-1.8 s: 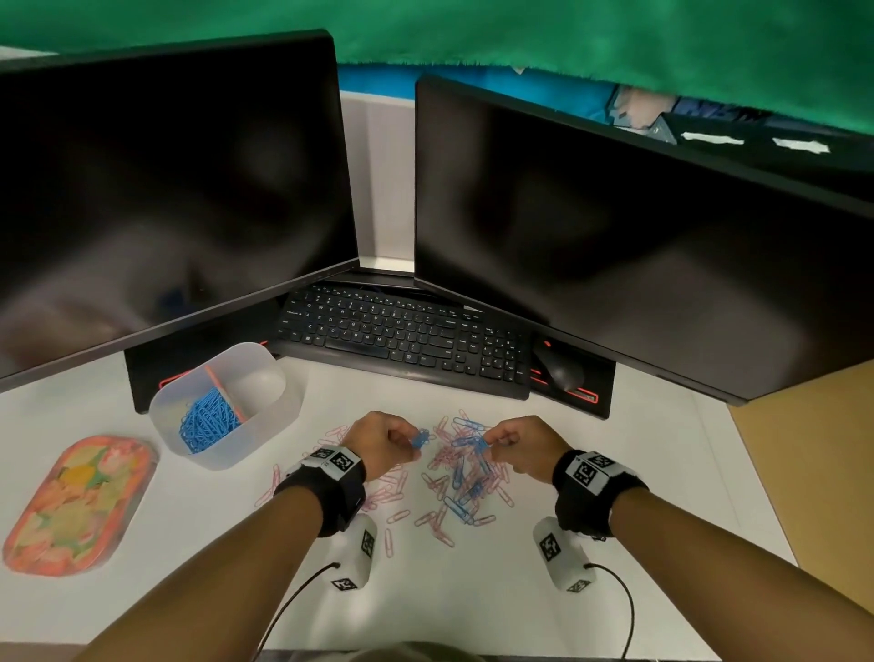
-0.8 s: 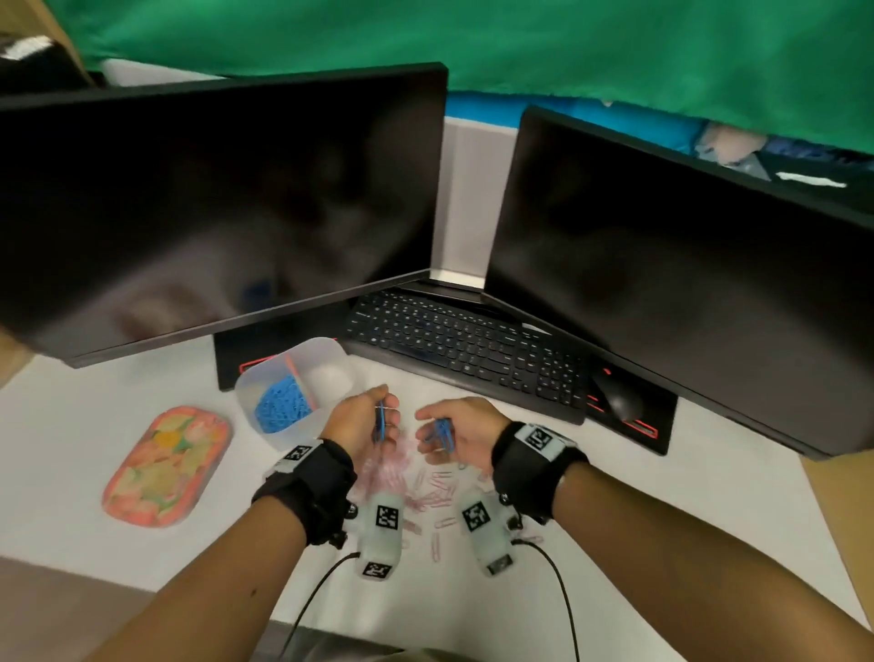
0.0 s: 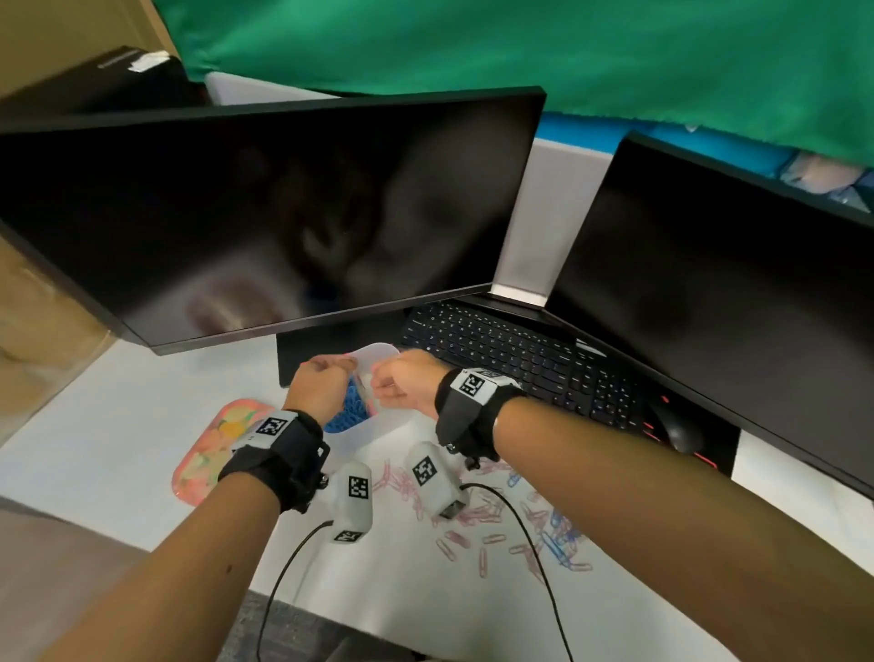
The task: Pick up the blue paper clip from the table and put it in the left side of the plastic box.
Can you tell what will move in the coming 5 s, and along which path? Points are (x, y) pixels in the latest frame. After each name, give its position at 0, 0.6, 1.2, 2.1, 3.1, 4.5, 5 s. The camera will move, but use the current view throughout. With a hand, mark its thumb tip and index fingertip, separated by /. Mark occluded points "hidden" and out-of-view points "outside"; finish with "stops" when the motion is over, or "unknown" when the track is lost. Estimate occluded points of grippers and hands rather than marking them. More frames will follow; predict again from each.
bunch of blue paper clips: hidden hidden hidden (604, 469) (584, 502) (573, 480) (580, 485)
left hand: (347, 364)/(354, 363) (499, 454)/(510, 458) (505, 472)/(505, 472) (540, 462)/(546, 473) (532, 500)/(537, 509) (541, 500)/(544, 502) (536, 486)/(536, 484)
right hand: (378, 380)/(367, 387) (610, 462)/(600, 456) (584, 467)/(569, 454) (592, 459)/(590, 462) (588, 510)/(567, 507) (587, 484)/(570, 472) (593, 493)/(573, 484)

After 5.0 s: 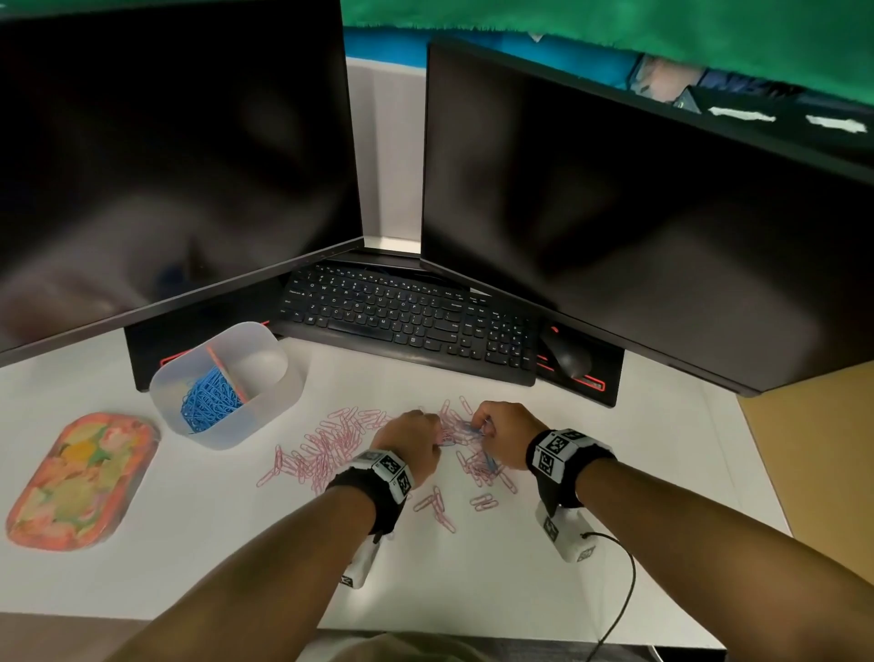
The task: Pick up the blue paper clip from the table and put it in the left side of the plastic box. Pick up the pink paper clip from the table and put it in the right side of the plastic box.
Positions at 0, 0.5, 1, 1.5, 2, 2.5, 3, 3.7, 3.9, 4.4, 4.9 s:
bunch of blue paper clips: hidden hidden (433, 431) (402, 423) (387, 424) (363, 423) (211, 401) hidden hidden hidden hidden
bunch of blue paper clips: (479, 429) (486, 426) (506, 411) (498, 423) (490, 435) (482, 446) (305, 393) hidden hidden hidden hidden
pile of pink paper clips: (448, 450) (448, 450) (448, 450) (448, 450) (448, 450) (448, 450) (448, 450) (448, 450) (448, 450) (448, 450) (390, 456)
left hand: (435, 439)/(437, 436) (430, 434)/(434, 420) (424, 433)/(432, 427) (405, 414)/(412, 420) (397, 408)/(400, 421) (372, 406)/(376, 422) (207, 363)/(219, 389) (146, 358)/(170, 361) (149, 352)/(173, 360) (294, 457)/(283, 431) (378, 466)/(342, 405)
right hand: (491, 434)/(473, 429) (480, 440)/(480, 438) (485, 429)/(483, 422) (488, 447)/(499, 460) (488, 458)/(498, 460) (494, 446)/(494, 457) (301, 387)/(307, 403) (205, 383)/(206, 383) (201, 362)/(206, 373) (440, 424)/(465, 397) (404, 432)/(428, 392)

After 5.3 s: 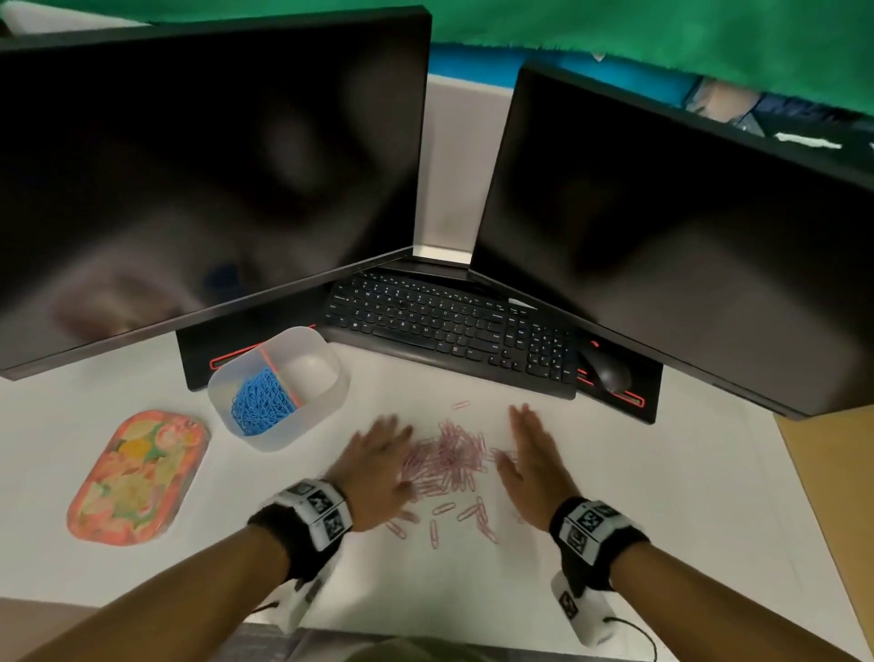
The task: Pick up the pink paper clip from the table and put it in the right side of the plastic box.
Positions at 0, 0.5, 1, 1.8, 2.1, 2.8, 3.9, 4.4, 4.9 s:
pile of pink paper clips: (445, 464) (436, 466) (439, 471) (431, 469) (424, 477) (424, 477) (430, 493) (451, 494) (434, 504)
bunch of pink paper clips: hidden hidden hidden (412, 441) (341, 367) (278, 374) hidden hidden hidden
bunch of pink paper clips: hidden hidden hidden (459, 461) (456, 449) (305, 347) hidden hidden hidden
left hand: (414, 481)/(411, 421) (405, 529)/(396, 442) (420, 526)/(423, 441) (407, 442)/(415, 431) (354, 376)/(354, 366) (266, 362)/(282, 366) (395, 519)/(406, 440) (429, 507)/(433, 460) (418, 471)/(428, 473)
right hand: (498, 453)/(512, 406) (462, 484)/(489, 435) (450, 505)/(463, 431) (468, 463)/(452, 461) (458, 455)/(441, 456) (312, 349)/(301, 357) (487, 482)/(470, 431) (465, 515)/(471, 465) (458, 471)/(458, 485)

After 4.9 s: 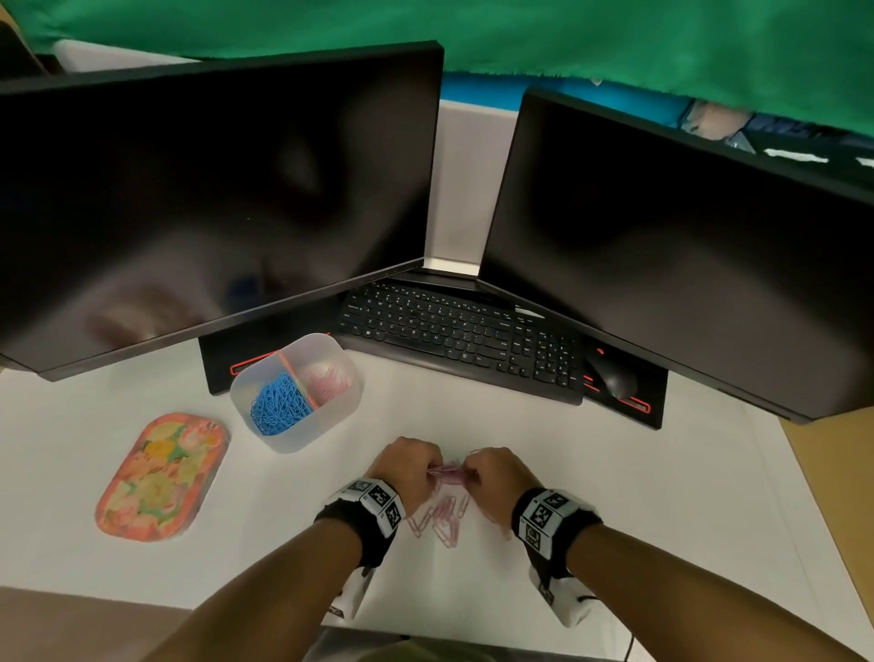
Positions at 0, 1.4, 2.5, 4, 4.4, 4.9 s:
pile of pink paper clips: (445, 502) (430, 492) (425, 491) (441, 506) (438, 501) (434, 498)
bunch of pink paper clips: (438, 472) (323, 358) hidden hidden hidden hidden
bunch of pink paper clips: (462, 474) (396, 403) hidden hidden hidden hidden
left hand: (430, 471)/(439, 474) (318, 346)/(316, 345) (389, 485)/(400, 423) (425, 521)/(426, 476) (433, 516)/(430, 476) (424, 480)/(426, 479)
right hand: (468, 473)/(468, 487) (402, 402)/(396, 416) (456, 476)/(446, 426) (467, 510)/(465, 486) (433, 530)/(438, 470) (454, 482)/(452, 491)

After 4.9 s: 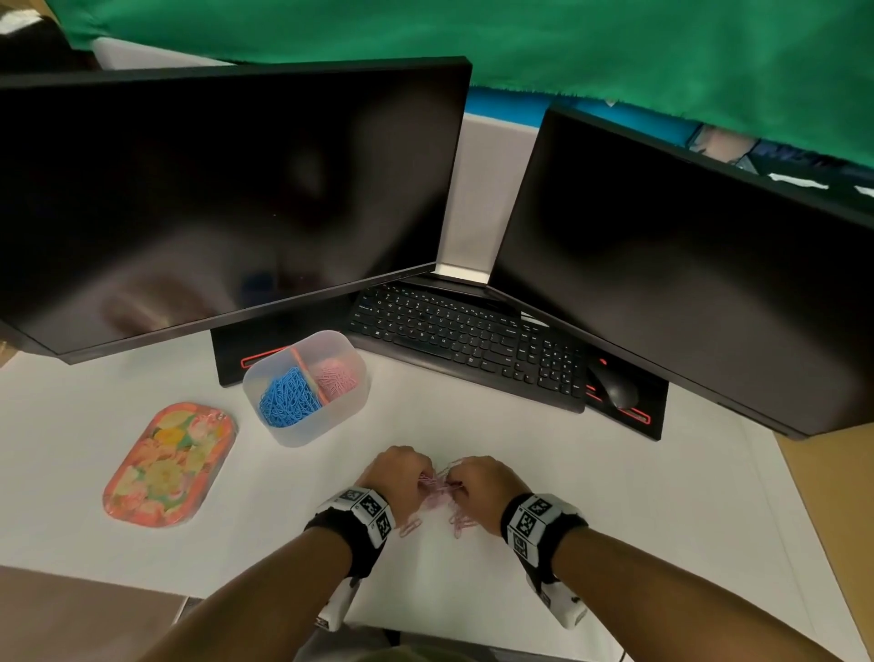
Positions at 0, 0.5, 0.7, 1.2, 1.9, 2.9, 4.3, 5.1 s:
bunch of pink paper clips: (427, 482) (418, 457) (398, 418) (337, 343) hidden hidden hidden hidden
bunch of pink paper clips: (449, 483) (463, 474) (463, 467) (429, 438) (338, 347) hidden hidden hidden
left hand: (429, 479)/(430, 478) (418, 457)/(428, 452) (409, 422)/(415, 414) (340, 350)/(347, 350) (279, 371)/(296, 371) (406, 526)/(426, 457) (420, 485)/(425, 478) (404, 474)/(413, 472)
right hand: (458, 482)/(455, 491) (464, 473)/(455, 483) (463, 466)/(451, 470) (434, 440)/(427, 450) (339, 352)/(337, 358) (491, 504)/(479, 461) (438, 490)/(440, 491) (452, 476)/(454, 491)

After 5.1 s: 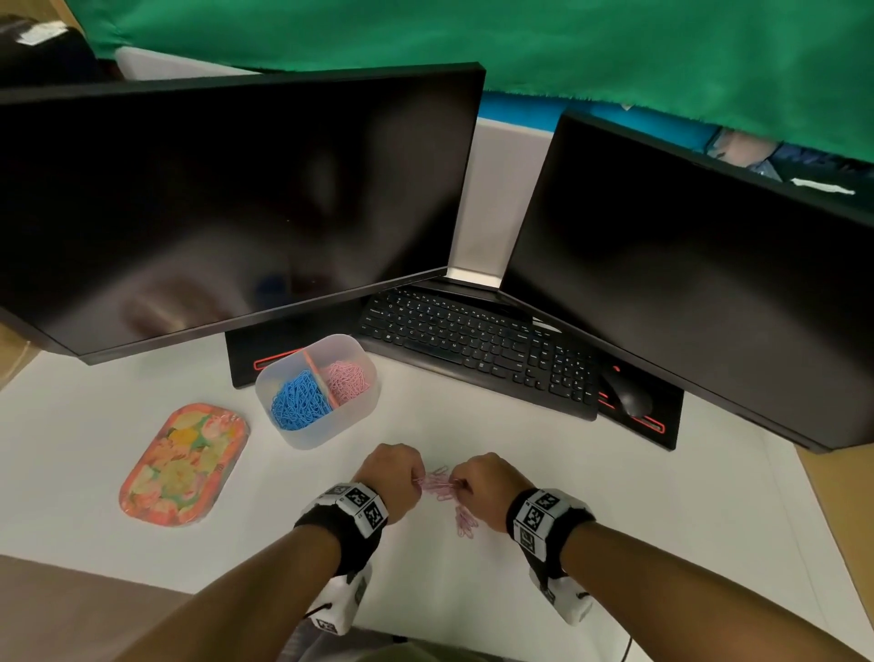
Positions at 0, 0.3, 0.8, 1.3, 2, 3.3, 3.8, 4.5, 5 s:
pile of pink paper clips: (449, 497) (437, 494) (437, 494) (437, 494) (423, 495) (444, 504) (440, 490) stops
bunch of pink paper clips: (426, 480) (405, 445) (351, 369) hidden hidden hidden hidden hidden hidden
bunch of pink paper clips: (453, 485) (463, 482) (429, 434) (351, 349) hidden hidden hidden hidden hidden
bunch of pink paper clips: hidden hidden hidden hidden hidden (439, 480) (422, 423) hidden hidden
left hand: (413, 480)/(422, 477) (406, 449)/(416, 450) (351, 360)/(342, 364) (306, 391)/(323, 396) (396, 494)/(413, 469) (428, 472)/(430, 483) (396, 467)/(407, 459) (393, 460)/(400, 411) (408, 495)/(438, 456)
right hand: (461, 482)/(463, 498) (461, 482)/(452, 490) (425, 436)/(419, 443) (352, 358)/(348, 367) (451, 506)/(405, 477) (440, 476)/(445, 484) (412, 424)/(415, 430) (426, 389)/(407, 382) (466, 501)/(449, 455)

